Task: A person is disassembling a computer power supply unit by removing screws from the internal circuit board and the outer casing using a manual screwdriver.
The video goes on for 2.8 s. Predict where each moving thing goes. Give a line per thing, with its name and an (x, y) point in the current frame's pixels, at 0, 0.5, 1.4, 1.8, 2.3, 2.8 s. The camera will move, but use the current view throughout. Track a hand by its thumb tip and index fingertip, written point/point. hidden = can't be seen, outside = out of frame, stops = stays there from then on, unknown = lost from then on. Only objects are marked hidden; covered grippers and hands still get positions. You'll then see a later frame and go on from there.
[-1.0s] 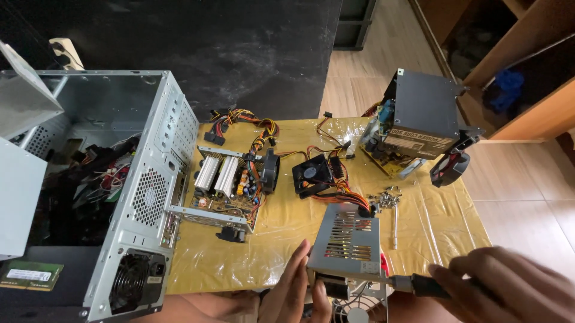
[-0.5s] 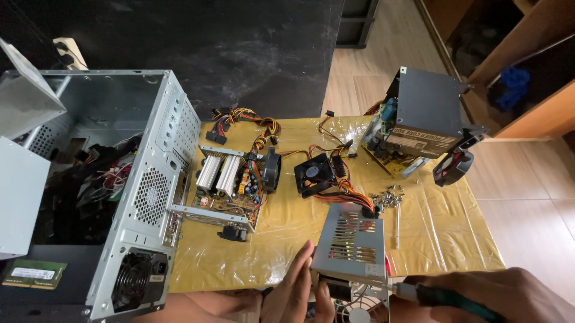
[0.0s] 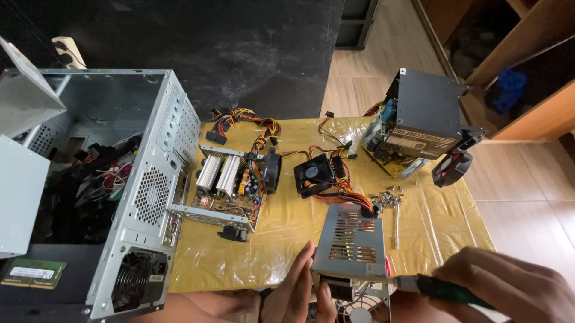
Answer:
green and black screwdriver: (433, 288) (438, 300) (441, 290) (438, 285) (438, 293) (437, 298)
right hand: (429, 305)/(425, 282) (428, 312)/(428, 289) (430, 306)/(432, 276) (430, 295)/(431, 293) (426, 304)/(426, 283) (422, 309)/(424, 301)

